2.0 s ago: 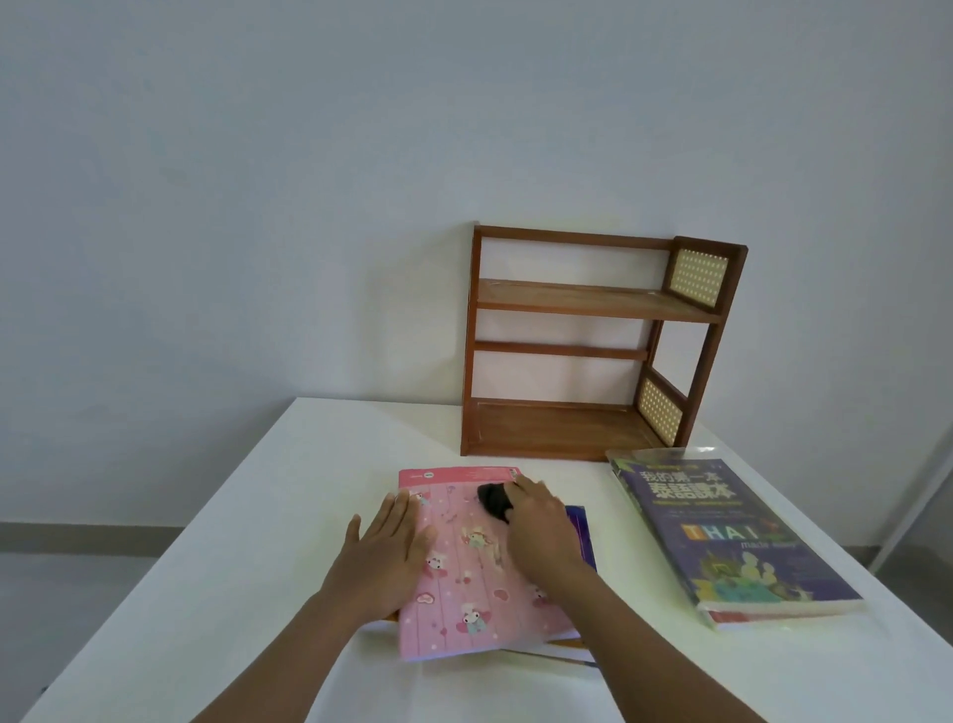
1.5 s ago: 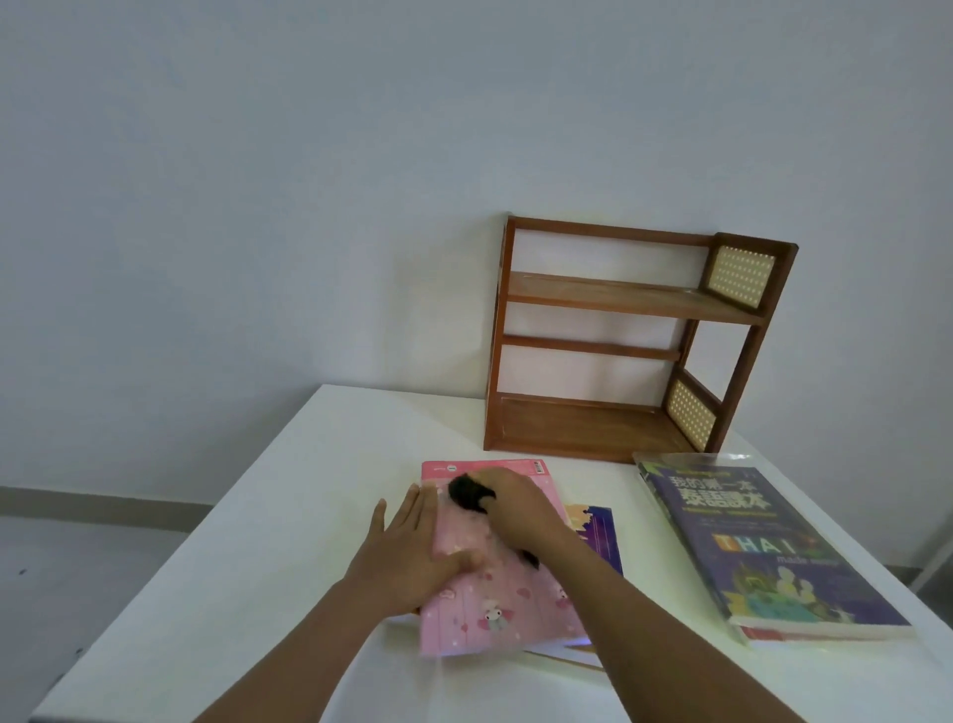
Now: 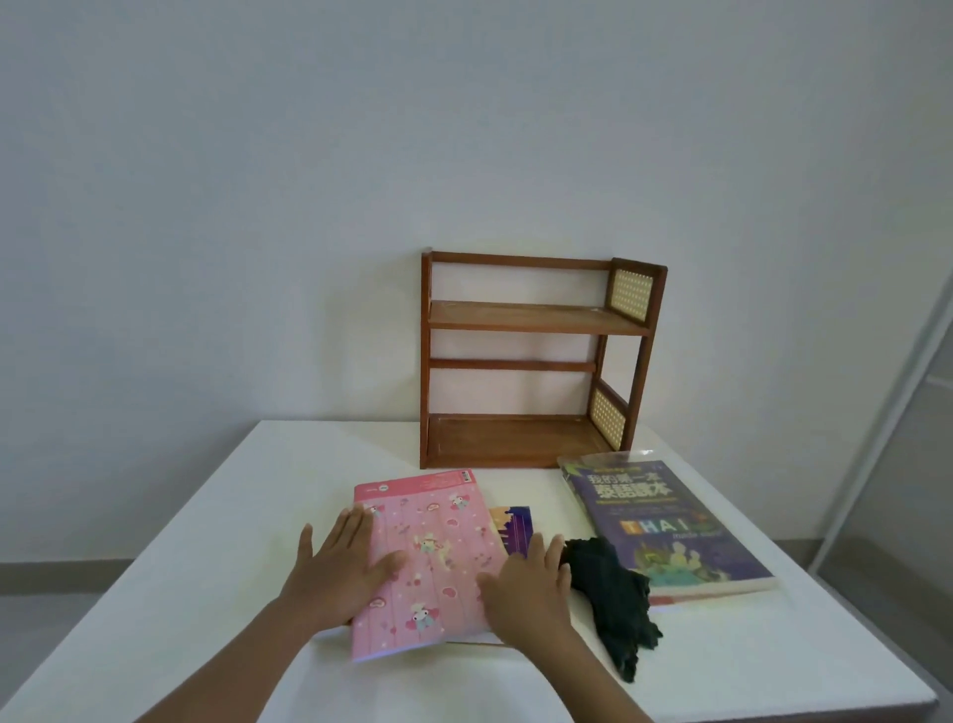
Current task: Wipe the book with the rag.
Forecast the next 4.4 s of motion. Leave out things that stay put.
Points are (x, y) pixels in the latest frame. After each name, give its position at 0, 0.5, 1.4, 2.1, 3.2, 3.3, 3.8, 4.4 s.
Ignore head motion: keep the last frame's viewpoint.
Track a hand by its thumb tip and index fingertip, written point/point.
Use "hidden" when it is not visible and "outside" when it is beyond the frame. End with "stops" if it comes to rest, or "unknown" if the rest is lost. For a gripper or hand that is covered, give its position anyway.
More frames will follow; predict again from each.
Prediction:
dark green rag: (614, 596) (614, 596) (614, 596) (614, 596) (574, 572) (575, 561) (429, 574) (385, 547)
pink My Melody notebook: (429, 561) (450, 502) (492, 465) (674, 508) (664, 516) stops
left hand: (403, 550)/(368, 505) (338, 547)/(383, 490) (445, 474)/(414, 407) (626, 499)/(602, 461) (384, 545)/(362, 513) (369, 553)/(347, 519) (356, 567)/(344, 514) (364, 579)/(341, 513)
right hand: (484, 570)/(503, 566) (509, 476)/(504, 457) (538, 469)/(538, 439) (693, 471)/(692, 475) (587, 578)/(571, 532) (592, 565)/(575, 522) (445, 574)/(420, 544) (401, 540)/(384, 518)

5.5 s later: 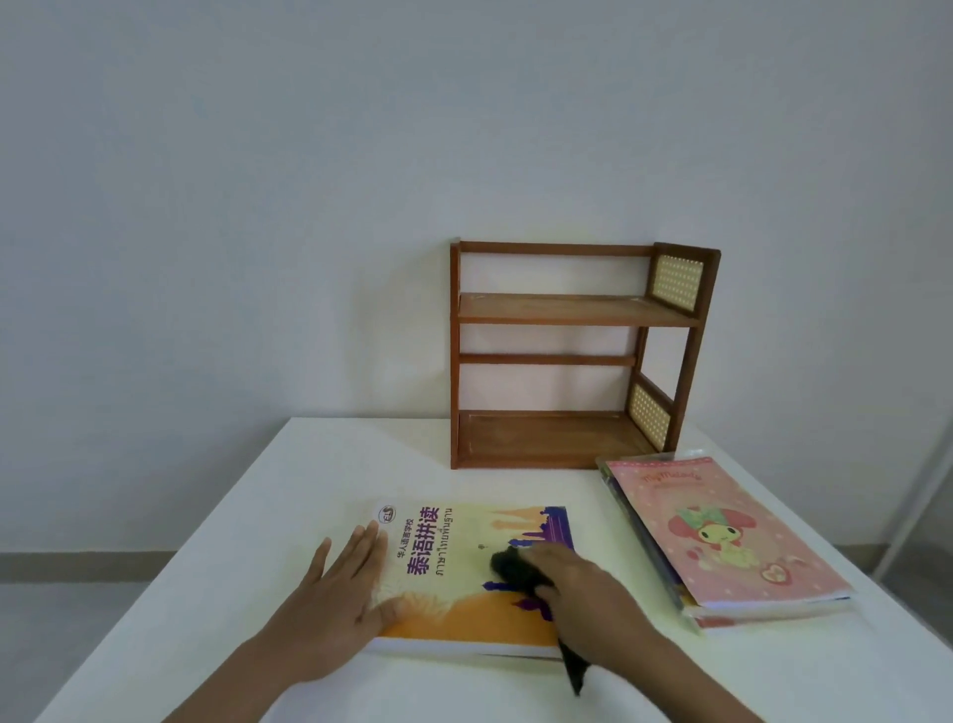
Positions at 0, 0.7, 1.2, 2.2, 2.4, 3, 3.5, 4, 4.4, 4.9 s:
dark green rag: (521, 574) (652, 638) (663, 600) (663, 600) (663, 600) (603, 548) (408, 645) (413, 550) (436, 496) (494, 557)
cream, orange and purple Thai textbook: (459, 572) (460, 555) (465, 429) (481, 550) (484, 566) (476, 584) stops
left hand: (403, 598)/(381, 522) (509, 624)/(516, 570) (420, 361)/(430, 363) (439, 509)/(375, 468) (435, 521)/(379, 490) (420, 550)/(401, 510) (419, 544)/(407, 509) (435, 563)/(397, 496) (435, 564)/(397, 499) (439, 560)/(403, 502)
right hand: (536, 582)/(510, 544) (621, 577)/(615, 576) (556, 460)/(581, 434) (522, 498)/(527, 487) (517, 511)/(529, 507) (631, 561)/(602, 516) (433, 641)/(405, 599) (440, 564)/(413, 540) (452, 507)/(437, 482) (517, 562)/(488, 537)

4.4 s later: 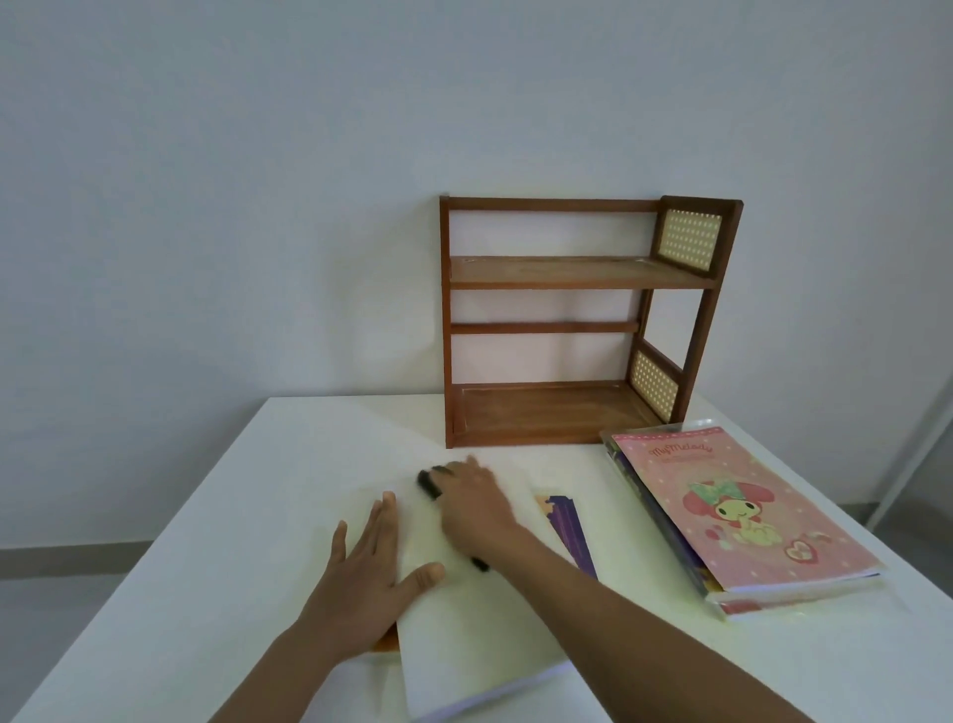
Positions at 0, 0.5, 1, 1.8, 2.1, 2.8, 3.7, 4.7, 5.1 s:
dark green rag: (436, 487) (508, 558) (625, 569) (681, 595) (681, 595) (681, 595) (681, 595) (624, 515) (559, 546)
cream, orange and purple Thai textbook: (485, 581) (485, 581) (489, 585) (522, 422) (517, 508) (670, 433) (721, 499) (735, 496) (735, 496)
left hand: (439, 563)/(391, 488) (442, 558)/(398, 491) (423, 703)/(456, 586) (415, 339)/(422, 331) (427, 390)/(437, 383) (613, 427)/(565, 353) (702, 487)/(641, 453) (391, 577)/(355, 517) (392, 571)/(362, 515)
right hand: (452, 493)/(433, 466) (527, 553)/(494, 527) (640, 571)/(616, 539) (591, 419)/(592, 392) (605, 456)/(587, 443) (739, 405)/(730, 390) (774, 487)/(774, 485) (632, 533)/(629, 482) (568, 570)/(566, 511)

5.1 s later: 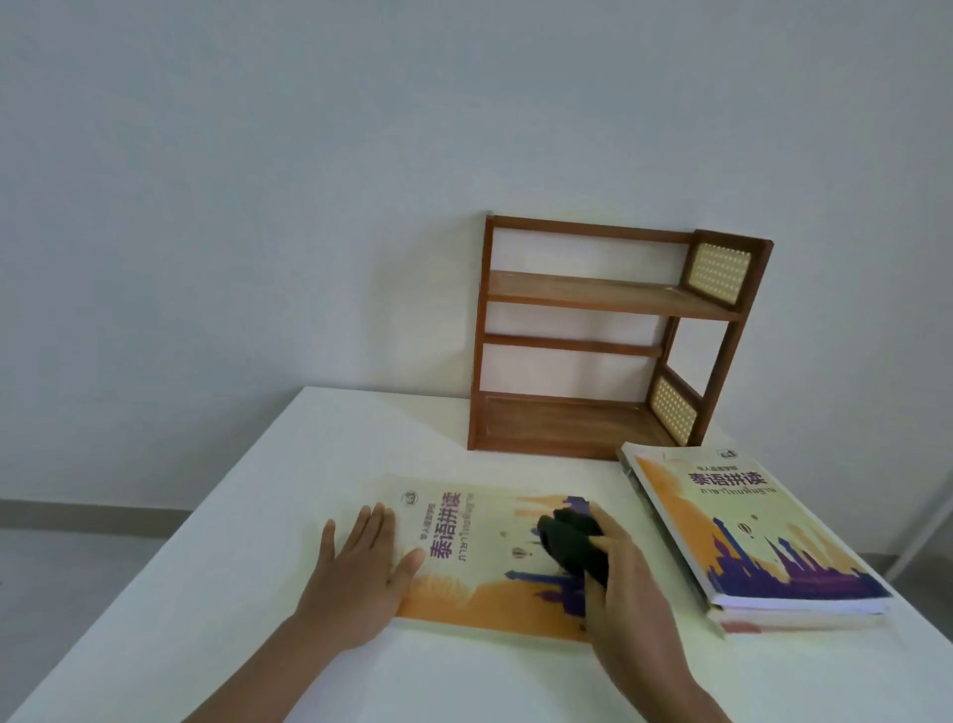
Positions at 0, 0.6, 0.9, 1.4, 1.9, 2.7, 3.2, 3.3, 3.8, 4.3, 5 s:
dark green rag: (572, 543) (527, 494) (423, 566) (417, 521) (482, 605) (652, 576) (730, 604) (730, 604) (730, 604) (640, 571) (449, 590)
Thai textbook in clear plastic cover: (488, 558) (488, 558) (488, 558) (488, 558) (488, 558) (492, 514) (518, 430) (512, 449) (481, 549) (478, 567) (478, 567)
left hand: (415, 551)/(388, 501) (418, 541)/(387, 494) (417, 540)/(387, 492) (415, 543)/(386, 493) (419, 548)/(391, 496) (454, 556)/(485, 533) (435, 384)/(440, 412) (426, 400)/(440, 418) (405, 513)/(378, 471) (432, 535)/(414, 492) (426, 541)/(412, 491)
right hand: (577, 570)/(579, 516) (543, 507)/(534, 482) (443, 580)/(412, 556) (427, 545)/(407, 519) (500, 645)/(461, 618) (636, 551)/(622, 534) (595, 406)/(585, 391) (589, 408)/(580, 393) (523, 484)/(536, 465) (612, 558)/(605, 530) (450, 611)/(431, 612)

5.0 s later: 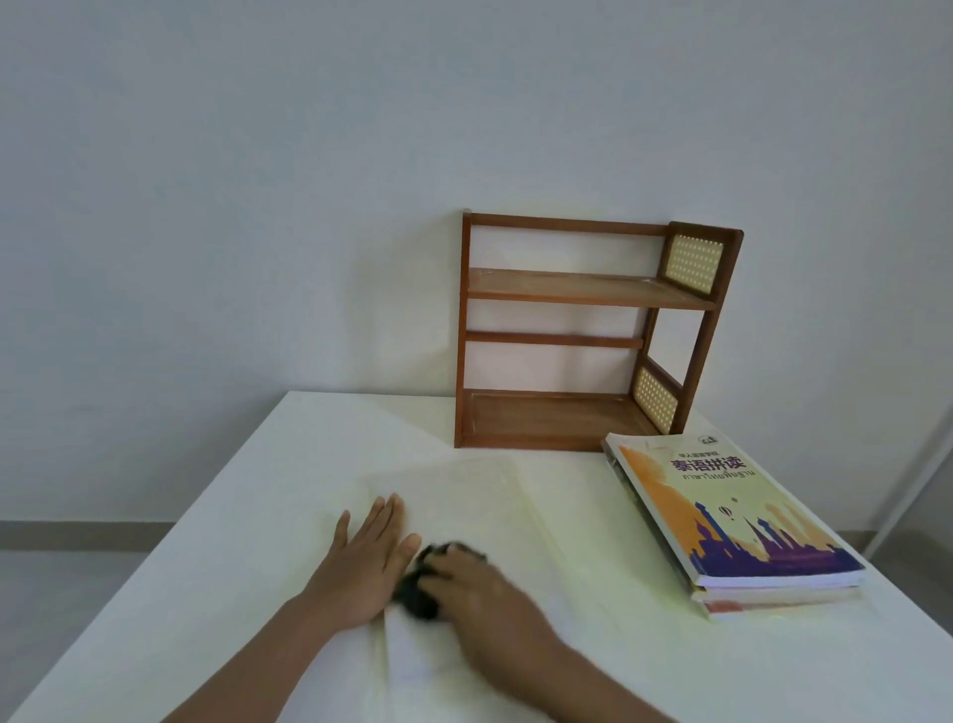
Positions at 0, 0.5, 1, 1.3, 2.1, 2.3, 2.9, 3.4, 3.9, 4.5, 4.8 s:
dark green rag: (427, 581) (452, 558) (458, 485) (408, 494) (477, 457) (479, 509) (562, 569) (527, 537) (473, 488) (466, 478) (484, 539)
right hand: (439, 606)/(421, 608) (444, 622)/(418, 619) (476, 530)/(451, 497) (431, 543)/(400, 542) (480, 480)/(468, 460) (481, 563)/(450, 538) (508, 585)/(484, 576) (522, 539)/(493, 510) (492, 498)/(470, 470) (479, 481)/(464, 463) (482, 536)/(456, 509)

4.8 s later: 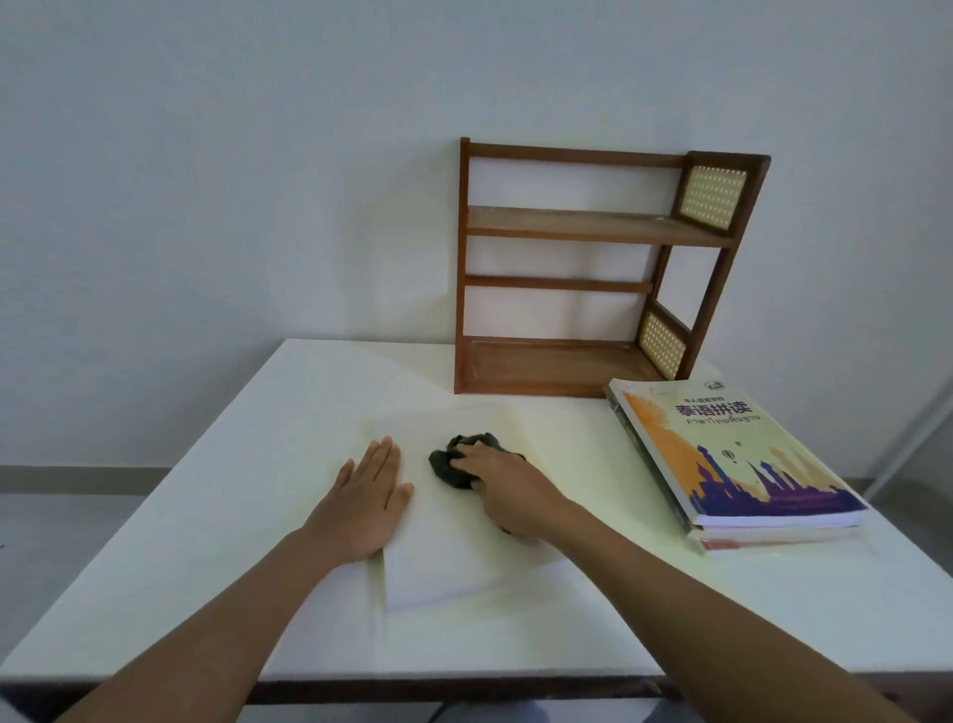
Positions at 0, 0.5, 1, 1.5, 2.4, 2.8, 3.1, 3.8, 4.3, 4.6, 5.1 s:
dark green rag: (468, 461) (661, 536) (797, 584) stops
Thai textbook in clear plastic cover: (462, 501) (462, 501) (462, 499) (468, 489) (486, 385) (479, 415) (476, 418) (459, 451) (464, 484) (456, 469) (456, 469)
left hand: (407, 481)/(395, 441) (393, 488)/(379, 440) (371, 534)/(387, 532) (306, 503)/(402, 459) (420, 343)/(429, 331) (414, 389)/(410, 379) (424, 420)/(412, 414) (418, 417)/(392, 387) (440, 506)/(406, 470) (568, 419)/(548, 406) (678, 431)/(667, 436)
right hand: (480, 476)/(454, 451) (612, 491)/(606, 470) (525, 481)/(538, 470) (523, 466)/(523, 463) (552, 387)/(565, 336) (541, 410)/(549, 377) (548, 415)/(552, 386) (524, 420)/(534, 394) (524, 459)/(536, 447) (668, 399)/(674, 368) (765, 435)/(777, 454)

